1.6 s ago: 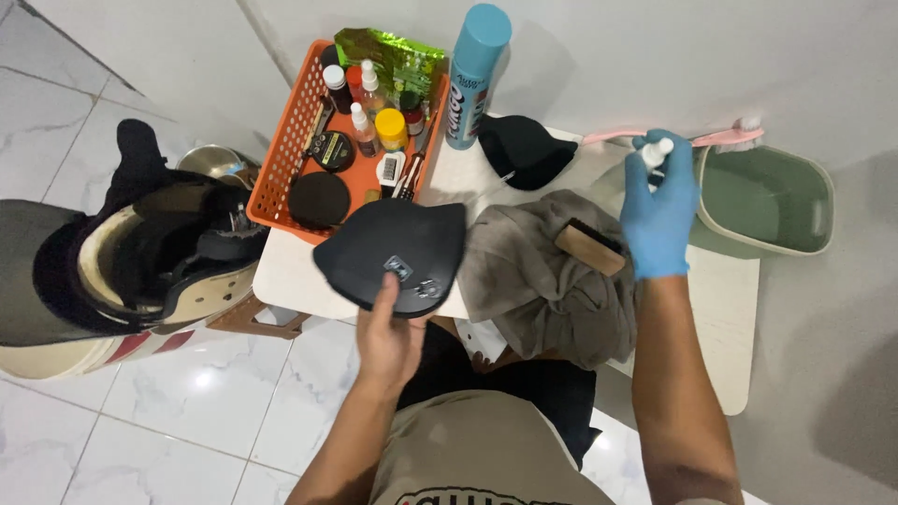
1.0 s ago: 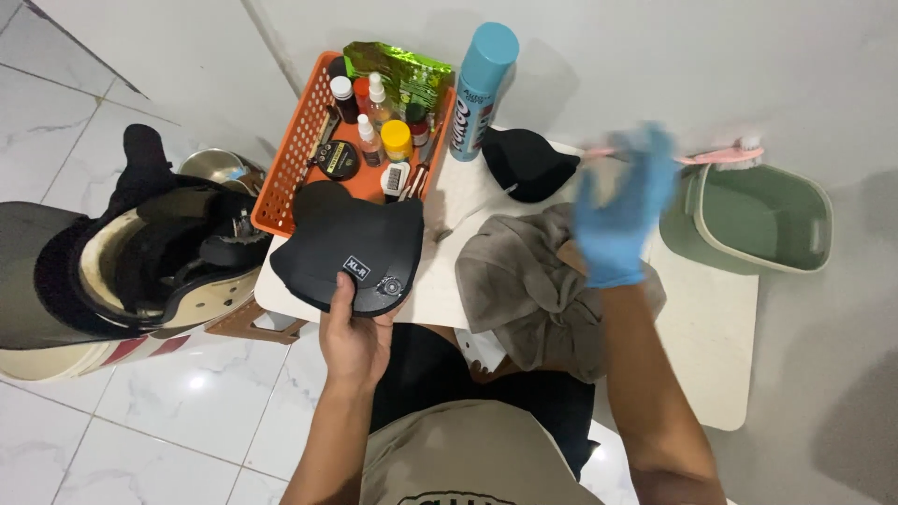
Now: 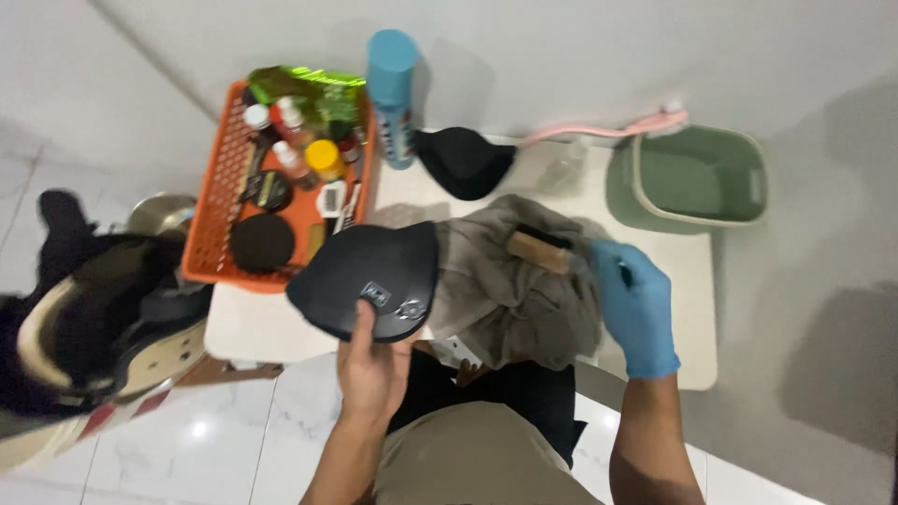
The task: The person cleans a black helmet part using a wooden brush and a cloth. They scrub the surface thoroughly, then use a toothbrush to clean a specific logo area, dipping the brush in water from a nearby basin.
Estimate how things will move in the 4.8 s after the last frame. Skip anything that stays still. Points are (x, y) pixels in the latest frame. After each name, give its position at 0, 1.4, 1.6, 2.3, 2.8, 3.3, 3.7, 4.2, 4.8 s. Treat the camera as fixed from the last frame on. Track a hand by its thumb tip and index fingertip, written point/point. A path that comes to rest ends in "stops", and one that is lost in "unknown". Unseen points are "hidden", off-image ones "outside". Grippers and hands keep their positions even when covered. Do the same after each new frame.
black helmet ear pad with XL-R label: (365, 281) (389, 275) (389, 273) (406, 286) (411, 290) (417, 290) (417, 288) (415, 291) (422, 288)
clear toothbrush: (596, 257) (753, 211) (752, 216) (499, 332) (483, 324) (473, 343) (465, 336) (466, 323) (465, 323)
left hand: (362, 308)/(376, 281) (383, 299)/(396, 271) (382, 300)/(396, 273) (401, 314)/(399, 275) (409, 318)/(407, 280) (410, 315)/(427, 290) (412, 315)/(413, 280) (410, 312)/(416, 277) (418, 317)/(423, 284)
right hand: (601, 264)/(594, 252) (720, 232)/(723, 216) (720, 233)/(719, 225) (521, 342)/(522, 337) (510, 327)/(519, 313) (515, 348)/(502, 332) (506, 341)/(514, 311) (521, 328)/(511, 312) (506, 324)/(504, 305)

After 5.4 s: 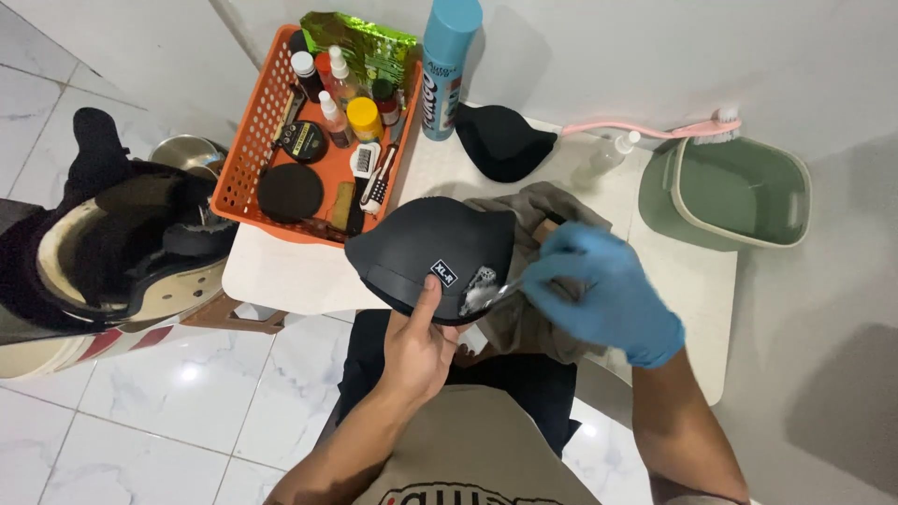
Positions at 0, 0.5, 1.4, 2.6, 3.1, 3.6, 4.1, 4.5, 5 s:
black helmet ear pad with XL-R label: (432, 258) (431, 258) (426, 261) (428, 265) (432, 265) (424, 264) (429, 266) (418, 257) (450, 252)
clear toothbrush: (511, 288) (513, 279) (512, 271) (513, 281) (526, 275) (522, 276) (519, 280) (577, 256) (562, 277)
left hand: (431, 277)/(429, 242) (433, 276)/(435, 244) (430, 276)/(442, 243) (431, 292)/(446, 265) (431, 284)/(439, 244) (430, 279)/(441, 248) (431, 281)/(446, 246) (421, 278)/(425, 244) (459, 271)/(459, 240)
right hand: (530, 290)/(535, 286) (521, 276)/(532, 274) (530, 256)/(541, 258) (526, 286)/(533, 271) (543, 263)/(555, 265) (539, 264)/(546, 268) (527, 271)/(541, 272) (555, 266)/(563, 236) (543, 272)/(547, 267)

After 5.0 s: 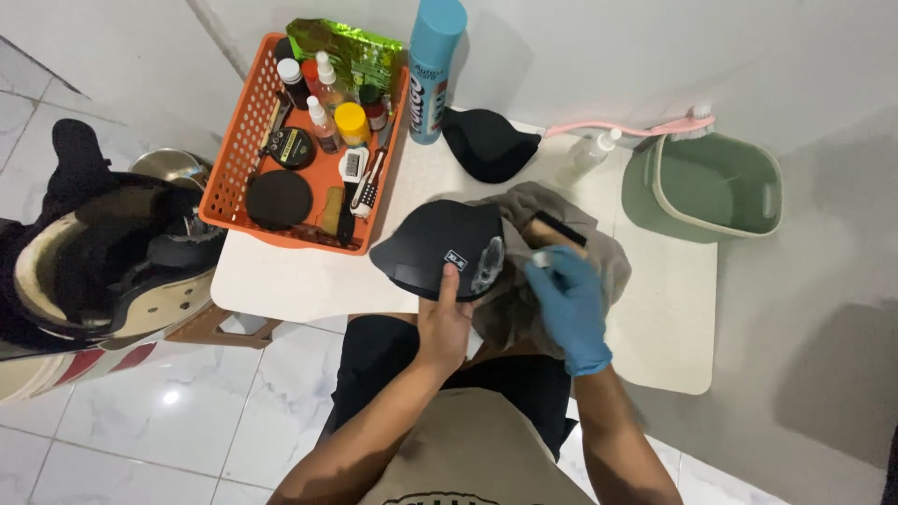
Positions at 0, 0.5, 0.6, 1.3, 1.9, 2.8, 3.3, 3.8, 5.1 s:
black helmet ear pad with XL-R label: (441, 250) (448, 254) (445, 252) (414, 241) (429, 256) (444, 264) (440, 262) (424, 260) (434, 274)
clear toothbrush: (550, 271) (517, 283) (517, 285) (606, 233) (516, 292) (515, 292) (521, 281) (655, 222) (511, 309)
left hand: (450, 267)/(449, 238) (456, 269)/(454, 239) (457, 269)/(454, 239) (423, 258)/(421, 236) (433, 277)/(432, 246) (443, 282)/(456, 255) (440, 281)/(453, 255) (425, 284)/(438, 273) (435, 295)/(442, 267)
right hand: (531, 267)/(535, 262) (522, 266)/(508, 276) (506, 274)/(503, 278) (580, 247)/(597, 234) (531, 285)/(527, 275) (527, 296)/(527, 289) (543, 279)/(540, 278) (651, 240)/(658, 229) (522, 311)/(530, 304)

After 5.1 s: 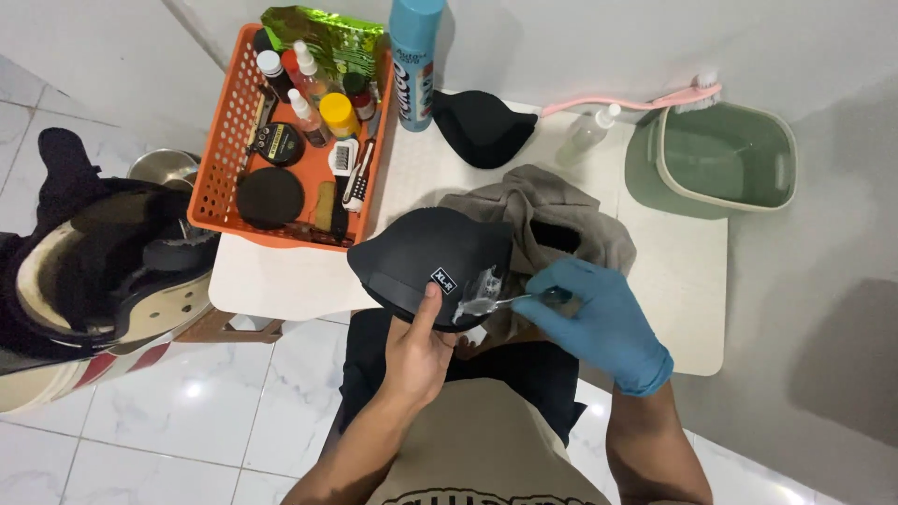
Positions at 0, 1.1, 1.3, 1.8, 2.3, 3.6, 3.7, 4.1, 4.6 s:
black helmet ear pad with XL-R label: (432, 267) (417, 257) (421, 256) (423, 257) (422, 254) (426, 245) (425, 245) (420, 242) (433, 252)
clear toothbrush: (511, 300) (716, 137) (720, 151) (733, 187) (740, 195) (744, 201) (732, 204) (727, 201) (527, 270)
left hand: (433, 289)/(440, 259) (418, 280)/(434, 256) (420, 281)/(435, 256) (425, 279)/(437, 255) (422, 277)/(436, 265) (420, 268)/(435, 253) (419, 267)/(434, 254) (415, 266)/(438, 260) (432, 276)/(432, 242)
right hand: (522, 302)/(530, 294) (740, 145)/(735, 143) (715, 150)/(713, 150) (744, 195)/(746, 195) (748, 210)/(752, 210) (737, 222)/(742, 214) (732, 219)/(730, 216) (725, 223)/(723, 212) (540, 270)/(548, 262)

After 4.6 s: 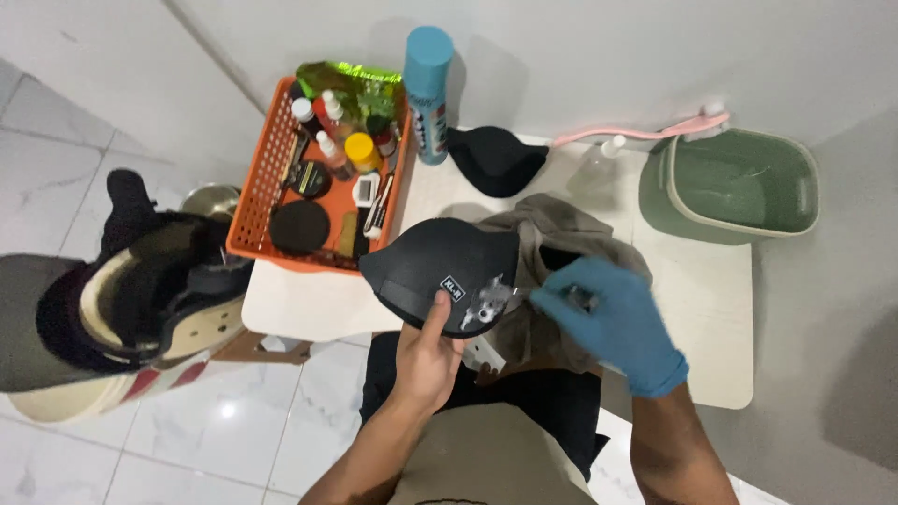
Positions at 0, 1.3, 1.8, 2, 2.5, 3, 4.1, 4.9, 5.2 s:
black helmet ear pad with XL-R label: (443, 275) (439, 278) (437, 276) (440, 275) (442, 275) (444, 276) (438, 277) (425, 276) (422, 276)
clear toothbrush: (530, 293) (493, 313) (498, 302) (496, 312) (500, 308) (504, 302) (507, 300) (487, 319) (487, 314)
right hand: (544, 294)/(551, 286) (517, 310)/(524, 306) (524, 295)/(530, 294) (519, 308)/(527, 305) (519, 307)/(525, 305) (523, 302)/(530, 294) (531, 303)/(536, 297) (510, 323)/(511, 315) (510, 316)/(513, 310)

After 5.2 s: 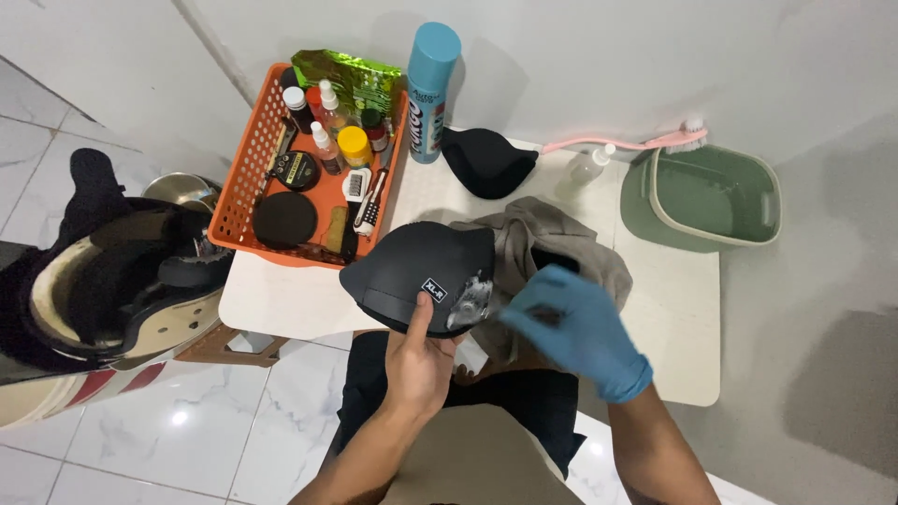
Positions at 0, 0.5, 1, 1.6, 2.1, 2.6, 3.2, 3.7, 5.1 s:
black helmet ear pad with XL-R label: (420, 278) (419, 276) (419, 277) (421, 278) (427, 274) (436, 270) (394, 270) (407, 259) (412, 260)
clear toothbrush: (494, 314) (498, 306) (501, 301) (506, 304) (708, 231) (702, 246) (684, 250) stops
left hand: (423, 299)/(434, 275) (421, 297)/(436, 276) (422, 299)/(436, 277) (423, 300)/(436, 277) (423, 298)/(435, 280) (434, 293)/(440, 268) (395, 296)/(403, 272) (416, 278)/(409, 251) (426, 289)/(436, 271)
right hand: (508, 319)/(511, 313) (509, 320)/(510, 314) (511, 311)/(515, 305) (516, 317)/(521, 310) (695, 259)/(701, 250) (680, 275)/(707, 268) (450, 333)/(446, 299) (512, 289)/(508, 286) (465, 351)/(465, 301)

